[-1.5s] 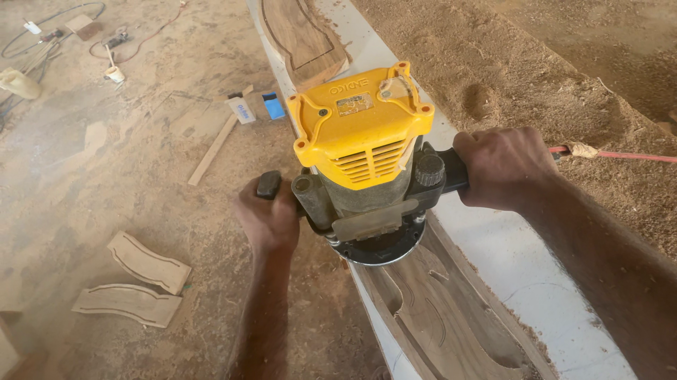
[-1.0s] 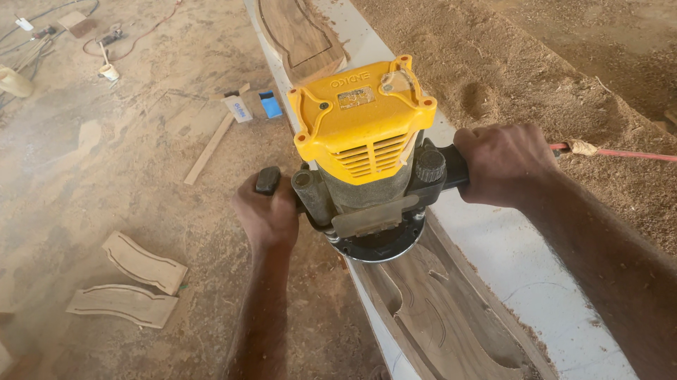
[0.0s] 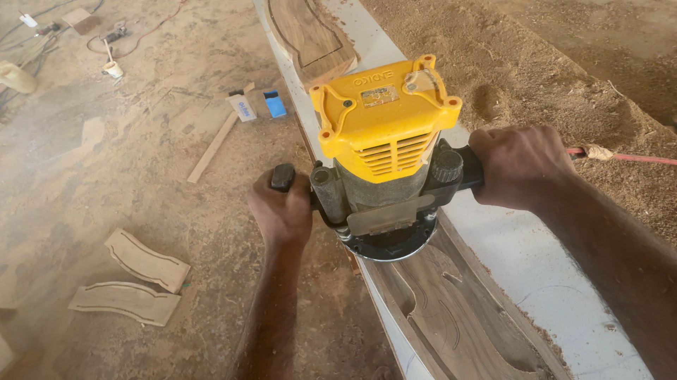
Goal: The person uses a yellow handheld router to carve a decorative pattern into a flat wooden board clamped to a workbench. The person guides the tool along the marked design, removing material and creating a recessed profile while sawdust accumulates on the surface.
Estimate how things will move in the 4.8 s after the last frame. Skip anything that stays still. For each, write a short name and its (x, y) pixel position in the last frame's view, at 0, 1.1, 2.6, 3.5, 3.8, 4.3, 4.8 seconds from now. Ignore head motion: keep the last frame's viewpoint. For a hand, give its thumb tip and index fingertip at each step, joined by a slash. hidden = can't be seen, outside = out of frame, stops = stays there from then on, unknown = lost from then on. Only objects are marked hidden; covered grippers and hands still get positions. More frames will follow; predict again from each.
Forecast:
yellow and black handheld router: (385, 163) (385, 178) (412, 254) (405, 252) (400, 246) (368, 256) (356, 264)
left hand: (299, 180)/(300, 190) (294, 194)/(295, 208) (304, 267)/(302, 280) (304, 283)/(305, 296) (303, 280)/(307, 296) (298, 260)/(292, 283) (300, 272)/(289, 262)
right hand: (483, 179)/(485, 163) (484, 192)/(489, 176) (523, 259)/(528, 235) (522, 246)/(532, 228) (529, 255)/(529, 230) (516, 255)/(515, 235) (498, 261)/(503, 246)

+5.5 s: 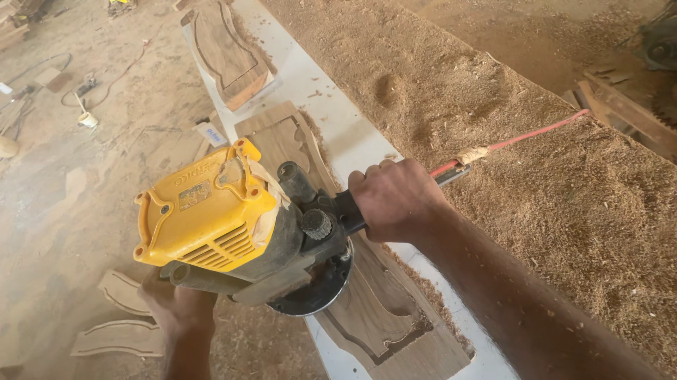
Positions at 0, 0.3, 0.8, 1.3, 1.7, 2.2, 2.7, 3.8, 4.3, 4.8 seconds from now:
yellow and black handheld router: (249, 234) (244, 229) (242, 223) (242, 217) (244, 213) (247, 213) (250, 211) (254, 207) stops
left hand: (199, 251)/(200, 242) (195, 245)/(197, 238) (194, 235)/(190, 231) (190, 229)/(194, 230) (193, 223)/(195, 224) (194, 225)/(194, 226) (196, 224)/(197, 230) (195, 223)/(199, 224) stops
right hand: (378, 210)/(377, 201) (374, 209)/(372, 194) (369, 205)/(368, 190) (364, 201)/(365, 183) (366, 200)/(364, 181) (364, 195)/(364, 177) (364, 195)/(364, 179) (372, 198)/(367, 177) stops

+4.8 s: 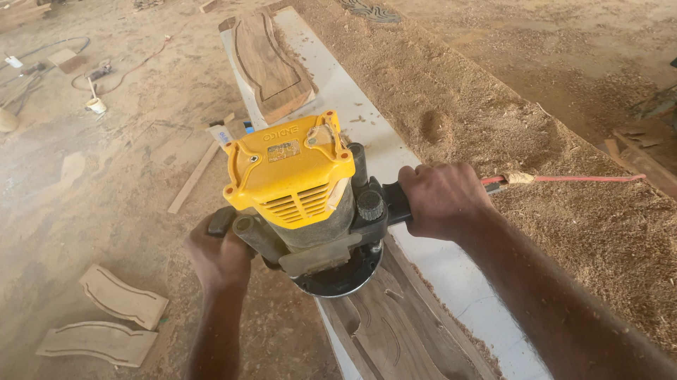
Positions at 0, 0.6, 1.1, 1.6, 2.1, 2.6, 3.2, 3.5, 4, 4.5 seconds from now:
yellow and black handheld router: (306, 206) (307, 206) (308, 205) (309, 204) (313, 206) (323, 204) (331, 199) (343, 193) (353, 197) (352, 192)
left hand: (241, 221)/(242, 215) (240, 218)/(246, 216) (238, 221)/(244, 215) (240, 216)/(244, 222) (244, 214)/(248, 225) (244, 214)/(246, 225) (248, 217)/(251, 225) (248, 215)/(251, 223) (258, 211)/(257, 224) (252, 220)/(253, 232)
right hand: (422, 215)/(420, 193) (421, 211)/(420, 193) (421, 209)/(421, 192) (420, 209)/(419, 189) (424, 214)/(421, 190) (427, 209)/(424, 190) (431, 205)/(428, 187) (427, 204)/(434, 187) (438, 210)/(440, 189) (436, 208)/(440, 188)

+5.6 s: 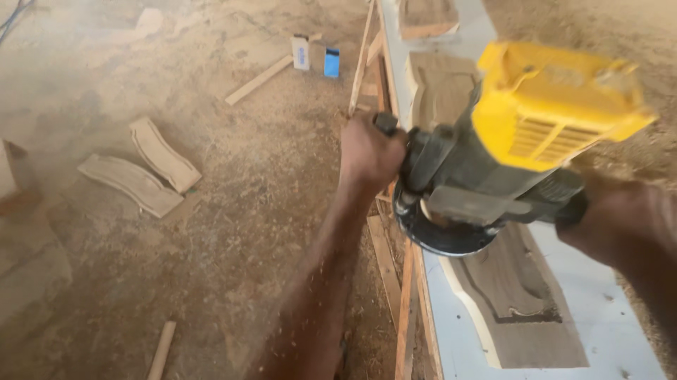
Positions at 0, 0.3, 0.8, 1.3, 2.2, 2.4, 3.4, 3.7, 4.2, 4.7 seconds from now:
yellow and black handheld router: (508, 153) (505, 151) (556, 49) (532, 71) (502, 210) (488, 201) (484, 187) (487, 196) (498, 203) (516, 200)
left hand: (399, 133)/(396, 139) (404, 123)/(394, 128) (457, 29)/(445, 46) (438, 44)/(430, 60) (400, 168)/(393, 178) (395, 169)/(390, 179) (382, 159)/(380, 162) (378, 169)/(375, 176) (378, 177)/(377, 185) (379, 190)/(381, 200)
right hand: (564, 218)/(571, 191) (559, 210)/(573, 199) (612, 115)/(619, 119) (596, 141)/(599, 141) (585, 264)/(591, 252) (575, 270)/(584, 262) (551, 254)/(567, 231) (552, 252)/(574, 235) (556, 248)/(575, 232) (570, 235)/(594, 232)

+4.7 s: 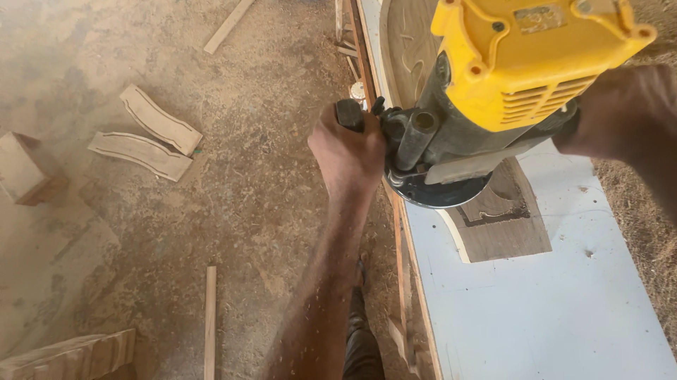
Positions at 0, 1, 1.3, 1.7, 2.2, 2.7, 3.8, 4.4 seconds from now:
yellow and black handheld router: (502, 100) (521, 98) (533, 94) (526, 87) (500, 74) (514, 76) (525, 78) (508, 75)
left hand: (357, 114)/(360, 124) (382, 136)/(378, 138) (393, 132)/(385, 134) (384, 114)/(378, 115) (363, 82)/(363, 94) (375, 87)/(373, 95) (385, 88)/(377, 97) (378, 81)/(375, 87)
right hand: (567, 129)/(592, 121) (554, 97)/(548, 42) (561, 88)/(559, 35) (571, 90)/(574, 41) (562, 122)/(585, 103) (574, 118)/(595, 98) (585, 120)/(611, 114) (573, 138)/(608, 128)

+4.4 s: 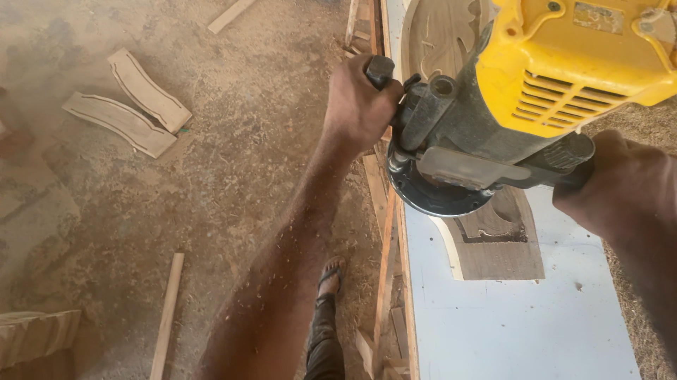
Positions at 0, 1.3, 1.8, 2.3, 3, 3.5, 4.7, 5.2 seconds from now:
yellow and black handheld router: (518, 103) (482, 94) (494, 110) (525, 109) (523, 122) (531, 132) (529, 149) (532, 159)
left hand: (392, 86)/(388, 92) (383, 63)/(369, 41) (369, 88)/(367, 99) (380, 103)/(376, 109) (386, 104)/(381, 110) (392, 105)/(382, 114) (404, 104)/(395, 109) (410, 104)/(406, 105)
right hand: (566, 175)/(600, 171) (549, 171)/(573, 179) (555, 172)/(577, 165) (580, 161)/(600, 152) (578, 180)/(599, 164) (576, 189)/(602, 170) (567, 213)/(607, 233) (564, 235)/(602, 266)

